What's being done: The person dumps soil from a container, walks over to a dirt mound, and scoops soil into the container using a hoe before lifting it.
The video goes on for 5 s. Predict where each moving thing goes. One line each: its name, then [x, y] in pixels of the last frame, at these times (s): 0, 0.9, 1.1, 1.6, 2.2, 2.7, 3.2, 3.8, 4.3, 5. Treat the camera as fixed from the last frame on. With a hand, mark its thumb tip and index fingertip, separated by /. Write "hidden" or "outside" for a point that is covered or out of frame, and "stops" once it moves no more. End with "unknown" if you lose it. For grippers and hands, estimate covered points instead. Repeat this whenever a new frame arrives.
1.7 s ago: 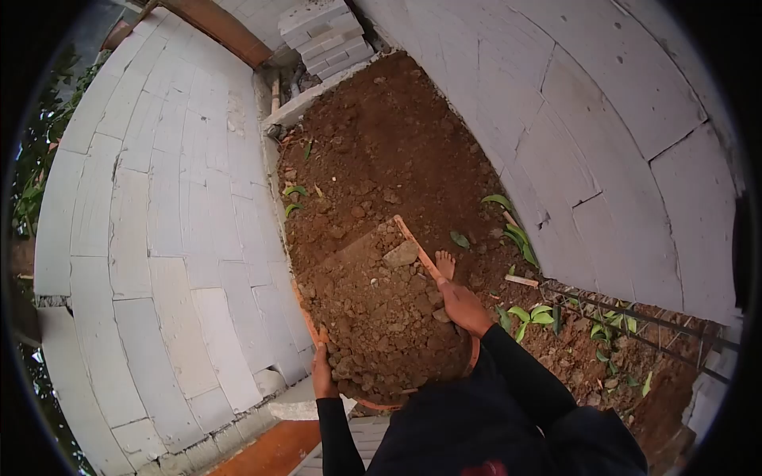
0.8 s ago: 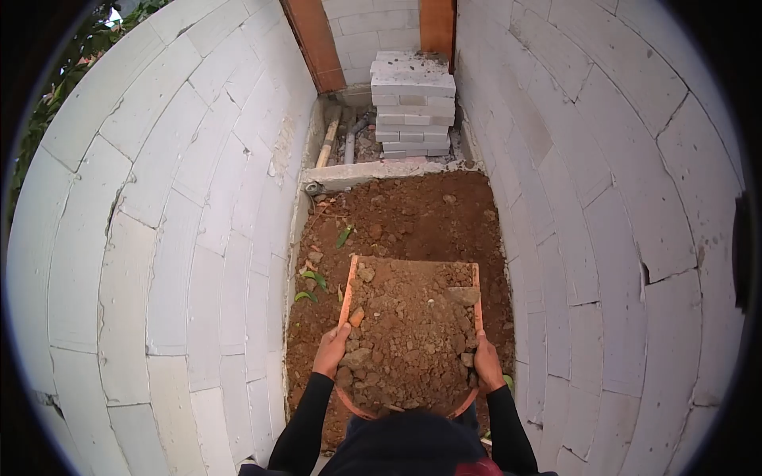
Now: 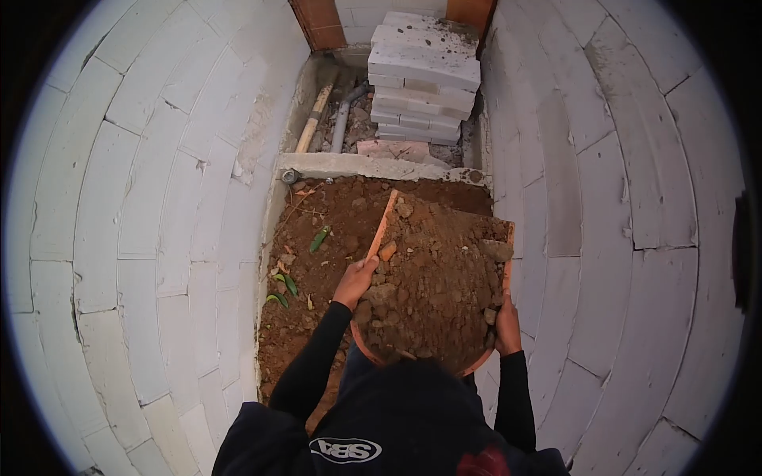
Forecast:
orange plastic scoop basket: [435, 283] [407, 159] [404, 154] [399, 129] [491, 249] [385, 408] [354, 330] [318, 317] [309, 384] [329, 436]
left hand: [378, 256]/[374, 263] [359, 143]/[359, 152] [356, 138]/[359, 141] [352, 126]/[354, 127] [405, 155]/[397, 165] [390, 209]/[387, 212] [514, 186]/[507, 180] [503, 328]/[498, 323] [488, 347]/[487, 340] outside
right hand: [507, 290]/[488, 291] [453, 144]/[455, 154] [450, 141]/[451, 147] [437, 115]/[448, 119] [506, 258]/[506, 285] [393, 414]/[386, 430] [351, 341]/[336, 343] [310, 325]/[293, 309] [303, 382]/[295, 361] [328, 443]/[324, 424]

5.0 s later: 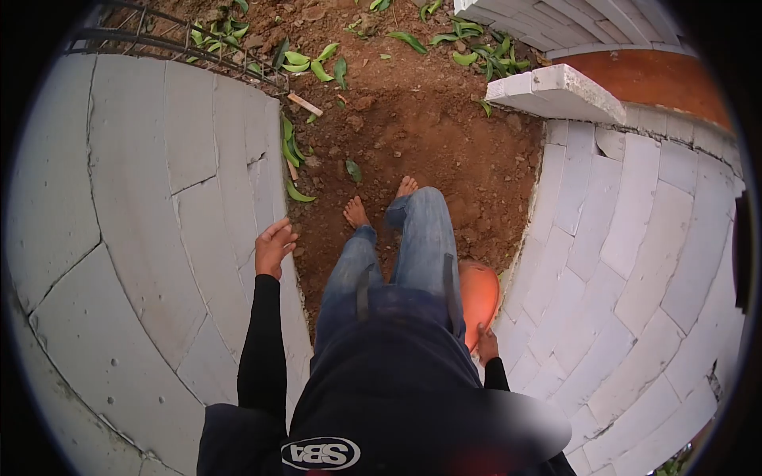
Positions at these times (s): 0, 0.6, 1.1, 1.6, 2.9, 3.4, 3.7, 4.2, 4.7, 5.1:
orange plastic scoop basket: [477, 300] [522, 172] [502, 89] [463, 32] hidden hidden hidden hidden outside hidden
left hand: [288, 229]/[287, 222] [306, 128]/[302, 137] [286, 50]/[288, 59] unknown
right hand: [481, 322]/[477, 326] [559, 133]/[561, 159] [530, 37]/[536, 63] outside unknown

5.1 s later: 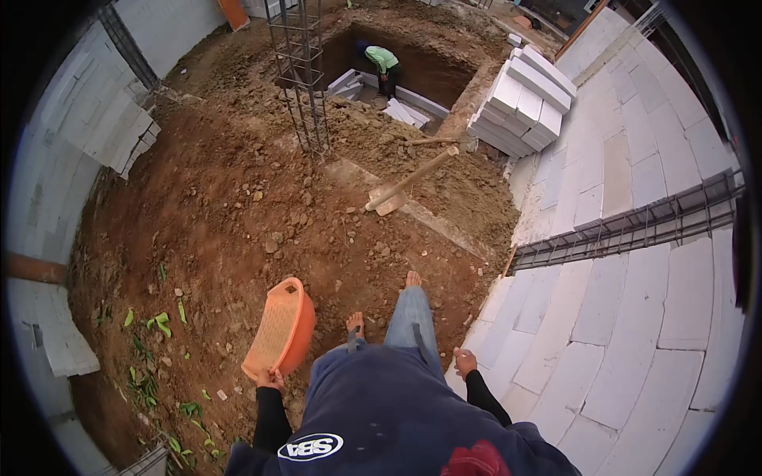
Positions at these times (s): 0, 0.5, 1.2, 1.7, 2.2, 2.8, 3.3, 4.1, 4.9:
orange plastic scoop basket: [281, 331] [312, 392] [378, 425] [369, 352] [349, 300] stops
wooden-handled hoe: [408, 182] [408, 182] [397, 224] [409, 240] [413, 242] [415, 238] [408, 285] [155, 423] [326, 339]
left hand: [268, 367]/[271, 366] [329, 414]/[328, 408] [418, 441]/[414, 434] [386, 384]/[387, 383] [387, 357]/[391, 372] [419, 386]/[434, 381] [357, 317]/[375, 318] [111, 405]/[112, 410] [348, 324]/[350, 329]
right hand: [454, 348]/[455, 353] [451, 164]/[461, 159] [432, 229]/[437, 225] [439, 244]/[441, 230] [439, 246]/[445, 237] [443, 237]/[451, 232] [480, 306]/[477, 285] [194, 395]/[184, 384] [414, 341]/[409, 329]

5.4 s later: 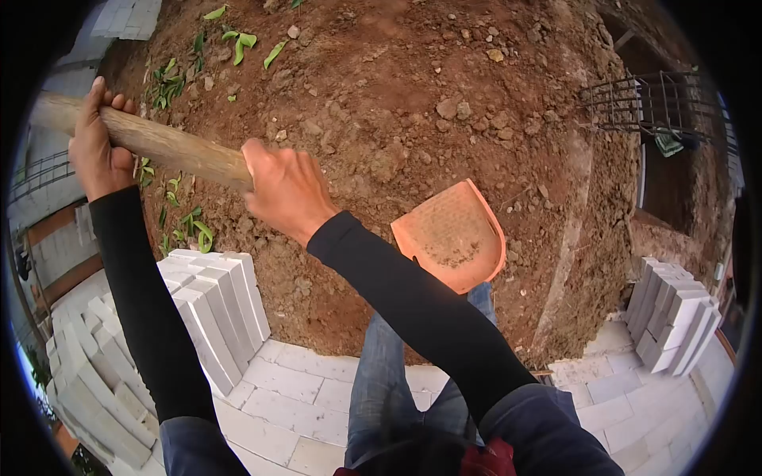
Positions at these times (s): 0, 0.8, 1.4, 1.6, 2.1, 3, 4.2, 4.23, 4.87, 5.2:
wooden-handled hoe: [137, 133] [400, 257] [178, 175] [354, 219] [412, 277] [387, 221] [388, 153] [388, 155] [216, 139] [130, 109]
left hand: [102, 82]/[103, 95] [442, 289]/[437, 293] [196, 157]/[196, 166] [376, 219]/[375, 221] [461, 313]/[456, 316] [405, 224]/[404, 229] [408, 168]/[403, 169] [414, 171]/[410, 172] [332, 171]/[318, 178] [109, 77]/[112, 85]
right hand: [257, 183]/[261, 165] [477, 376]/[488, 365] [301, 236]/[305, 224] [427, 303]/[435, 287] [489, 397]/[498, 383] [434, 325]/[446, 313] [424, 261]/[434, 250] [430, 269]/[439, 257] [394, 269]/[402, 249] [245, 141]/[252, 125]

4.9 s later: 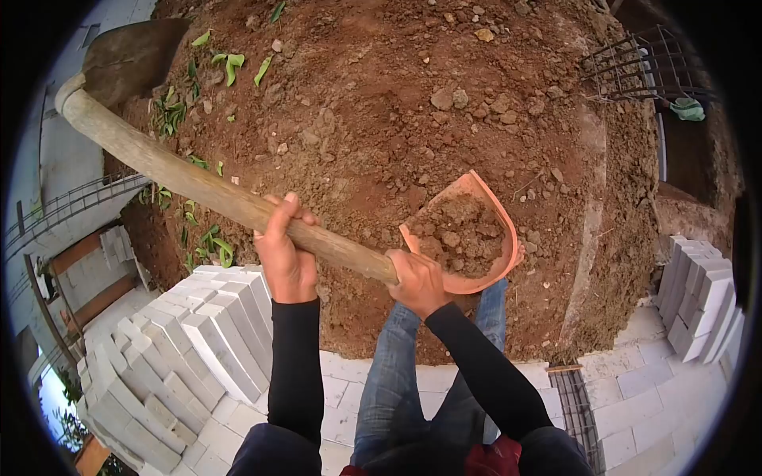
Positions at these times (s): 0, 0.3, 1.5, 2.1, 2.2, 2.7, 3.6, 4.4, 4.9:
wooden-handled hoe: [190, 181] [113, 170] [366, 207] [329, 194] [162, 109] [404, 119] [402, 217] [410, 225] [329, 274]
left hand: [293, 197]/[284, 204] [90, 145]/[94, 151] [383, 198]/[382, 201] [399, 231]/[389, 233] [202, 72]/[193, 80] [422, 133]/[414, 132] [464, 283]/[456, 281] [431, 237]/[429, 239] [397, 298]/[393, 300]
right hand: [388, 279]/[393, 260] [223, 174]/[226, 159] [421, 301]/[434, 290] [452, 339]/[464, 323] [355, 211]/[364, 190] [424, 213]/[438, 202] [475, 362]/[488, 341] [469, 338]/[479, 327] [469, 363]/[471, 348]

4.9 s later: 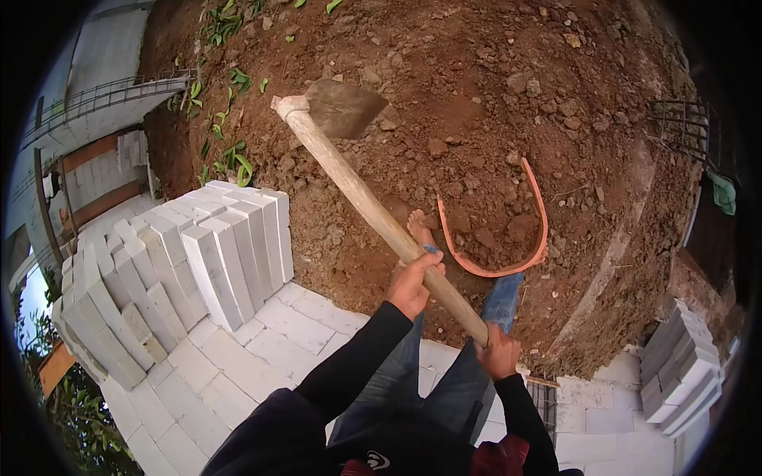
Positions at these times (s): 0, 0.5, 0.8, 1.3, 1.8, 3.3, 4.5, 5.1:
wooden-handled hoe: [369, 205] [154, 160] [350, 198] [409, 232] [389, 200] [477, 265] [644, 253] [631, 267]
left hand: [439, 247]/[433, 249] [151, 151]/[154, 144] [372, 195]/[373, 197] [437, 242]/[433, 248] [427, 217]/[430, 216] [514, 316]/[508, 316] [467, 240]/[464, 236] [456, 258]/[451, 253]
right hand: [479, 340]/[488, 324] [238, 188]/[239, 175] [404, 274]/[413, 262] [479, 346]/[487, 335] [482, 313]/[488, 305] [529, 397]/[535, 392] [630, 349]/[642, 348] [615, 342]/[628, 343]

